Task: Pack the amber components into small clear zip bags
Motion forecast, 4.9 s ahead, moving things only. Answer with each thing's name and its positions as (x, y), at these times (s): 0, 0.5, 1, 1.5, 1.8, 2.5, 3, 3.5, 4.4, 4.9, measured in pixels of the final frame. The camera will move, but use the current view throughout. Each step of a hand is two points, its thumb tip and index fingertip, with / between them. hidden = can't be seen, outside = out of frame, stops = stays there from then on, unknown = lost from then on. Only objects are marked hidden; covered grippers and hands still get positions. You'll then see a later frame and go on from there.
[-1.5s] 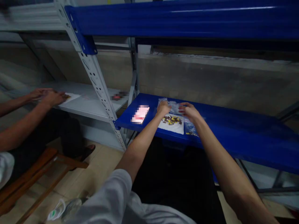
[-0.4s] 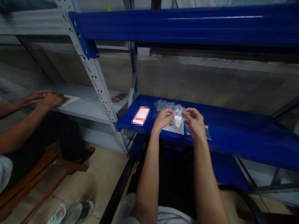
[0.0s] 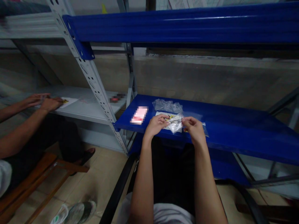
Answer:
small clear zip bag: (175, 124) (174, 122) (172, 121) (173, 122) (174, 121) (172, 122) (167, 122) (169, 118) (171, 120) (177, 122)
left hand: (170, 124)/(170, 119) (173, 124)/(169, 116) (176, 126)/(173, 112) (177, 126)/(175, 114) (177, 125)/(175, 116) (178, 127)/(175, 118) (174, 127)/(171, 118) (176, 123)/(171, 115) (176, 126)/(174, 117) (182, 127)/(181, 119)
right hand: (181, 120)/(183, 121) (180, 118)/(183, 120) (176, 118)/(179, 122) (174, 119)/(178, 124) (177, 119)/(178, 125) (176, 120)/(176, 126) (191, 120)/(190, 121) (197, 123)/(196, 124) (183, 119)/(182, 118) (180, 120)/(179, 120)

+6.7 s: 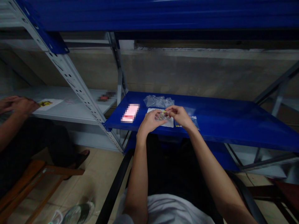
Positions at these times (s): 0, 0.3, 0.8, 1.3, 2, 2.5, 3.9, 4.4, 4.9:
small clear zip bag: (161, 117) (157, 116) (156, 115) (159, 116) (156, 115) (158, 116) (157, 117) (156, 117) (153, 116)
left hand: (167, 122)/(163, 114) (163, 119)/(159, 113) (163, 120)/(159, 113) (164, 121)/(161, 114) (161, 120)/(158, 114) (164, 121)/(161, 114) (163, 120)/(159, 114) (163, 119)/(159, 113) (160, 117)/(156, 112)
right hand: (167, 113)/(165, 112) (170, 117)/(165, 116) (170, 114)/(168, 116) (166, 113)/(164, 114) (166, 117)/(164, 117) (165, 113)/(162, 114) (161, 113)/(161, 111) (160, 113)/(158, 113) (163, 118)/(160, 119)

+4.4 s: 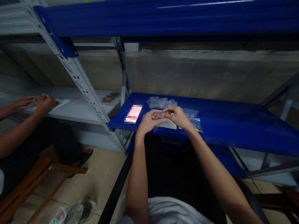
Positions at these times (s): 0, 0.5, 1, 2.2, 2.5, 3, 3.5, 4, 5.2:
small clear zip bag: (159, 118) (156, 118) (156, 118) (164, 121) (166, 121) (169, 120) stops
left hand: (166, 121)/(162, 114) (163, 119)/(159, 113) (163, 118)/(158, 113) (168, 121)/(166, 113) (168, 117)/(168, 111) (168, 116)/(167, 110) (171, 114)/(171, 111) (170, 115)/(169, 113) (171, 112)/(170, 115)
right hand: (163, 114)/(161, 114) (166, 119)/(163, 120) (165, 119)/(164, 119) (165, 118)/(166, 122) (170, 116)/(170, 120) (175, 114)/(175, 112) (177, 114)/(177, 115) stops

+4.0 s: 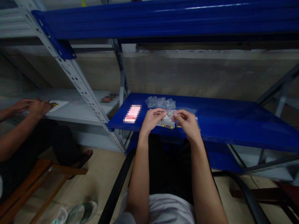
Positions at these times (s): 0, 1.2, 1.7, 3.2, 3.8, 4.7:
small clear zip bag: (168, 119) (168, 120) (169, 121) (189, 119) (204, 121) (205, 125)
left hand: (167, 114)/(167, 112) (168, 112)/(167, 114) (172, 114)/(169, 114) (184, 114)/(181, 114) (202, 126)/(202, 121) (205, 129)/(204, 128)
right hand: (173, 114)/(173, 115) (173, 114)/(173, 116) (174, 114)/(175, 116) (192, 116)/(194, 119) (210, 119)/(211, 120) (210, 127)/(210, 123)

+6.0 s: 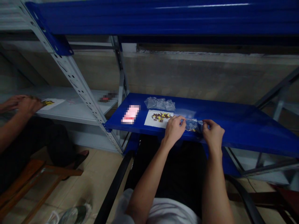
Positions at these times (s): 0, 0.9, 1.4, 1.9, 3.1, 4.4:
small clear zip bag: hidden (153, 103) (150, 101) (159, 110) (161, 118) (155, 121)
left hand: (184, 121)/(186, 121) (151, 104)/(146, 100) (148, 102)/(144, 97) (156, 114)/(155, 108) (166, 122)/(161, 112) (160, 126)/(158, 118)
right hand: (204, 123)/(201, 121) (160, 105)/(158, 100) (154, 102)/(153, 101) (162, 111)/(163, 107) (163, 118)/(163, 121) (170, 123)/(165, 122)

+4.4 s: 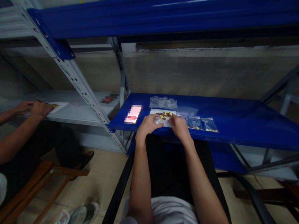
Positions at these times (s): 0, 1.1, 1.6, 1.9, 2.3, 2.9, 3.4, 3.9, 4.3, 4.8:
left hand: (163, 125)/(160, 117) (162, 123)/(158, 116) (163, 125)/(160, 118) (166, 125)/(165, 118) (165, 124)/(163, 117) (165, 123)/(161, 118) (166, 126)/(164, 120) (160, 120)/(156, 116) (158, 120)/(154, 116) (162, 124)/(160, 119)
right hand: (173, 121)/(168, 121) (168, 121)/(164, 119) (170, 121)/(167, 120) (166, 119)/(163, 120) (169, 117)/(166, 115) (170, 120)/(167, 119) (166, 119)/(165, 120) (168, 119)/(164, 118) (164, 120)/(162, 119) (163, 116)/(162, 118)

